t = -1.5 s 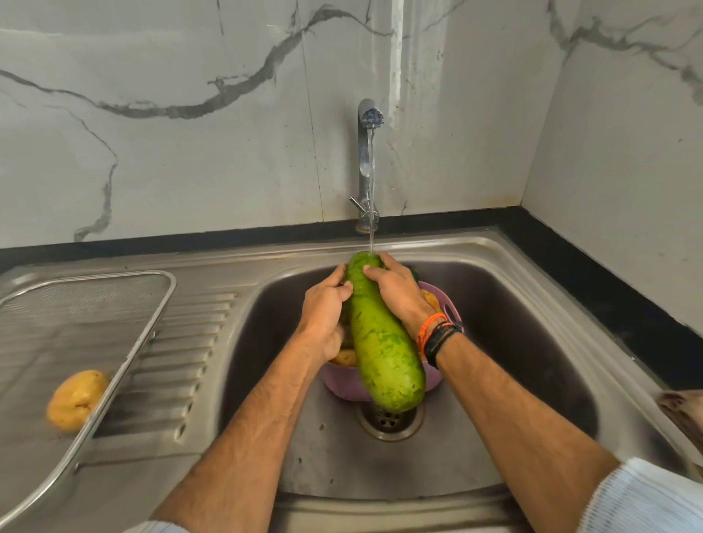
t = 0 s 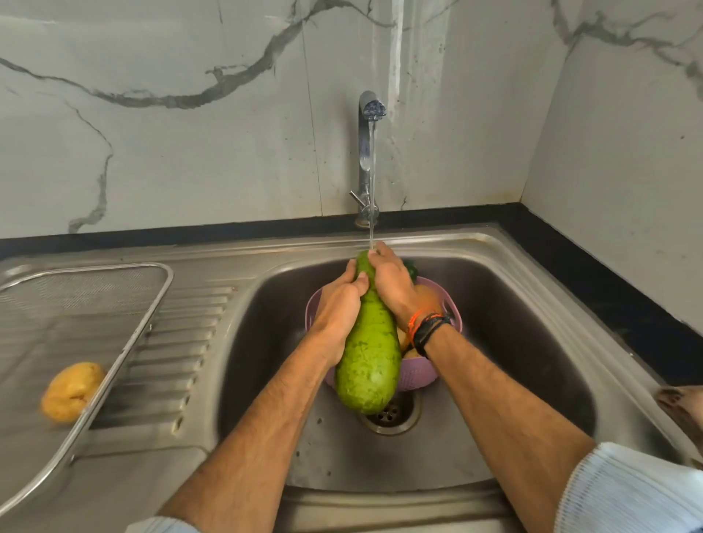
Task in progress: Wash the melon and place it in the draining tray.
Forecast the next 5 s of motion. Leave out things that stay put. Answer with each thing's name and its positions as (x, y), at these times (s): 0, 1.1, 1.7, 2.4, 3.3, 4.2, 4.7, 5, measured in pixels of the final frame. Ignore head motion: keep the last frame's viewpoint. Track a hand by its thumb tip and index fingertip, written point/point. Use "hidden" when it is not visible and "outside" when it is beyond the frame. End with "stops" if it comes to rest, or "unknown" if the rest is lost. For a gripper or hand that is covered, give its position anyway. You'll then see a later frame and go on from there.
long light-green melon (bottle gourd): (370, 333) (360, 331) (365, 334) (360, 337) (361, 324) (366, 330) (354, 322) (361, 327)
left hand: (368, 280)/(359, 262) (365, 278)/(352, 260) (371, 279)/(361, 259) (372, 285)/(364, 259) (365, 281)/(350, 270) (371, 291)/(350, 270) (366, 282)/(344, 266) (370, 284)/(351, 266)
right hand: (369, 255)/(377, 243) (357, 266)/(365, 246) (371, 255)/(382, 240) (367, 260)/(370, 244) (365, 266)/(367, 246) (366, 257)/(370, 242) (359, 269)/(368, 249) (368, 267)/(380, 249)

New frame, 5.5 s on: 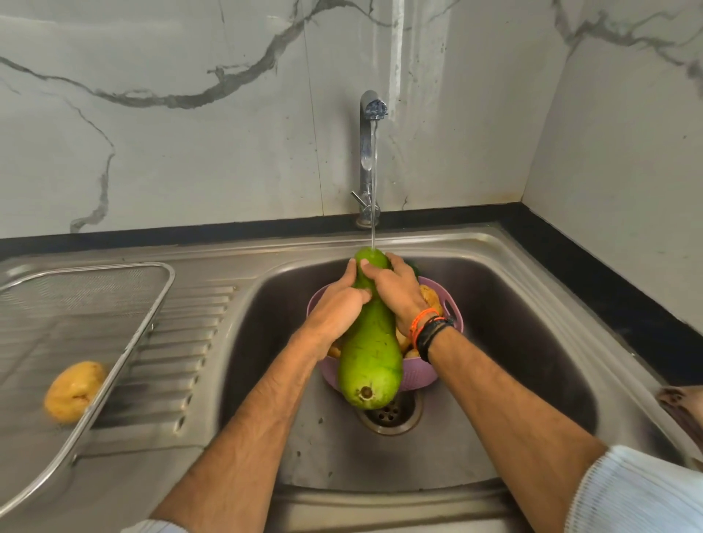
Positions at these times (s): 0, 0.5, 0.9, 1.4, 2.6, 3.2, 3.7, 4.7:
long light-green melon (bottle gourd): (370, 330) (377, 317) (376, 325) (369, 326) (370, 316) (369, 323) stops
left hand: (368, 295)/(354, 260) (369, 284)/(371, 272) (368, 283)/(362, 260) (355, 278)/(367, 271) (373, 278)/(356, 260) (386, 315)/(378, 294) (391, 307)/(379, 306) (396, 314)/(391, 304)
right hand: (358, 258)/(376, 254) (378, 250)/(392, 251) (360, 250)/(385, 235) (344, 259)/(355, 248) (357, 257)/(383, 252) (364, 248)/(374, 234) (347, 219)/(341, 240) (349, 230)/(353, 230)

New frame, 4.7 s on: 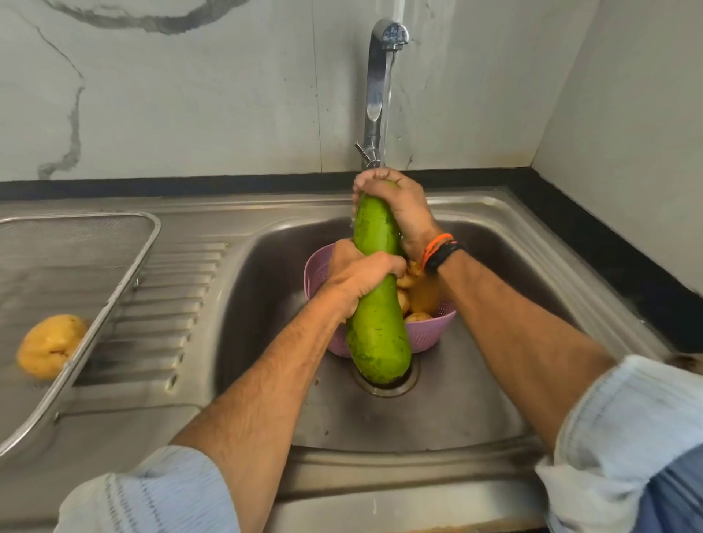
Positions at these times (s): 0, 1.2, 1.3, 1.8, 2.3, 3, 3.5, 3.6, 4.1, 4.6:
long light-green melon (bottle gourd): (377, 286) (376, 281) (378, 272) (394, 241) (361, 249) (373, 257) (375, 258) (374, 259) (375, 260) (380, 257)
left hand: (401, 276)/(396, 266) (415, 274)/(381, 253) (417, 267)/(376, 244) (370, 257)/(340, 234) (326, 211)/(302, 216) (405, 279)/(400, 269) (399, 277)/(382, 267) (402, 282)/(391, 272) (398, 303)/(390, 291) (411, 296)/(402, 286)
right hand: (354, 184)/(358, 184) (362, 199)/(401, 199) (379, 187)/(415, 202) (433, 192)/(459, 223) (391, 240)/(406, 259) (367, 224)/(374, 240) (347, 205)/(403, 198) (358, 183)/(409, 166) (365, 171)/(372, 171) (344, 180)/(353, 191)

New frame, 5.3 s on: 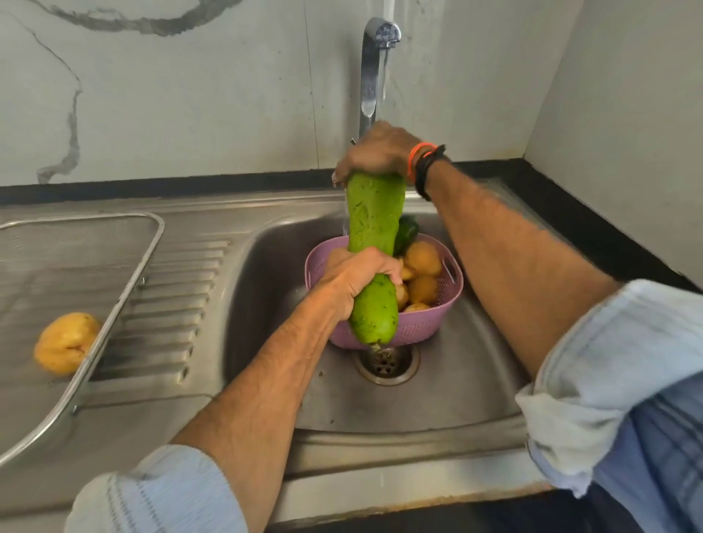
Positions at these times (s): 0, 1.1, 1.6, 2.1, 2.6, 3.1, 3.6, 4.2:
right hand: (334, 178)/(352, 173) (347, 141)/(344, 149) (348, 143)/(345, 157) (362, 145)/(358, 158) (370, 143)/(356, 156) (378, 141)/(351, 157) (363, 166)/(354, 158) (348, 162)/(346, 162)

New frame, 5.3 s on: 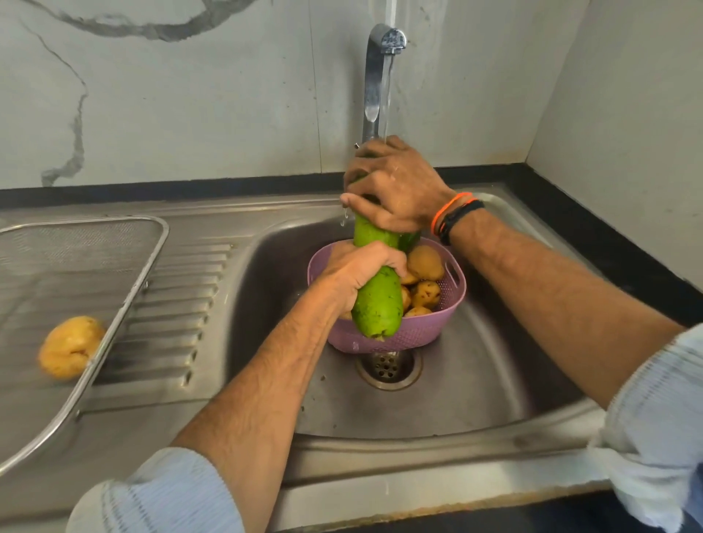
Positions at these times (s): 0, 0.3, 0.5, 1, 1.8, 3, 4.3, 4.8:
long light-green melon (bottle gourd): (377, 241) (377, 246) (379, 242) (376, 244) (365, 245) (303, 300) (101, 260) (86, 297)
left hand: (400, 280)/(397, 274) (401, 286)/(398, 274) (401, 285)/(396, 274) (394, 286)/(391, 273) (399, 278)/(377, 263) (338, 320)/(295, 312) (41, 297)/outside (22, 331)/outside
right hand: (345, 195)/(359, 198) (345, 221)/(369, 220) (351, 183)/(365, 189) (361, 154)/(358, 160) (335, 192)/(372, 202) (348, 345)/(348, 317) (121, 301)/(116, 267) (104, 324)/(117, 291)

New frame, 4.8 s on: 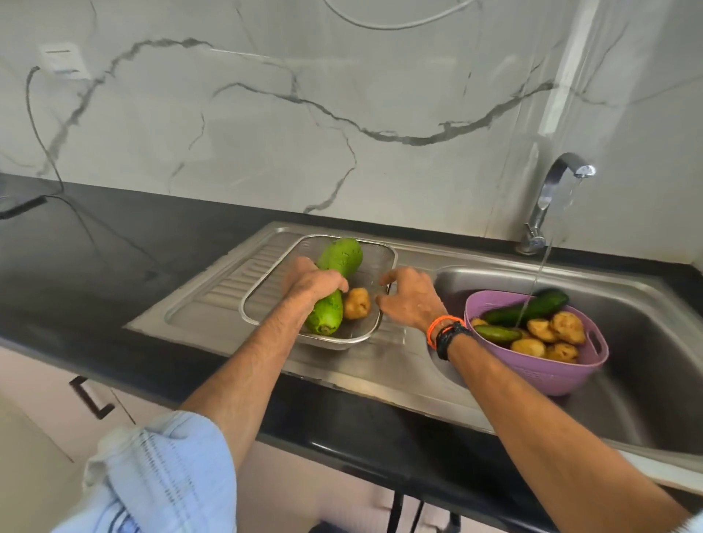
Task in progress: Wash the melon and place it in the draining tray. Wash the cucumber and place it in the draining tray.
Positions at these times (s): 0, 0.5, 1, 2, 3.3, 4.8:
long light-green melon (bottle gourd): (334, 282) (329, 286) (329, 276) (297, 286) stops
left hand: (358, 286)/(329, 279) (340, 298)/(325, 289) (345, 286)/(333, 264) (514, 332)/(503, 315) (512, 320)/(499, 303) (527, 334)/(531, 333)
right hand: (382, 295)/(383, 281) (381, 297)/(378, 291) (417, 300)/(423, 288) (553, 329)/(553, 321) (525, 298)/(536, 287) (532, 267)/(525, 265)

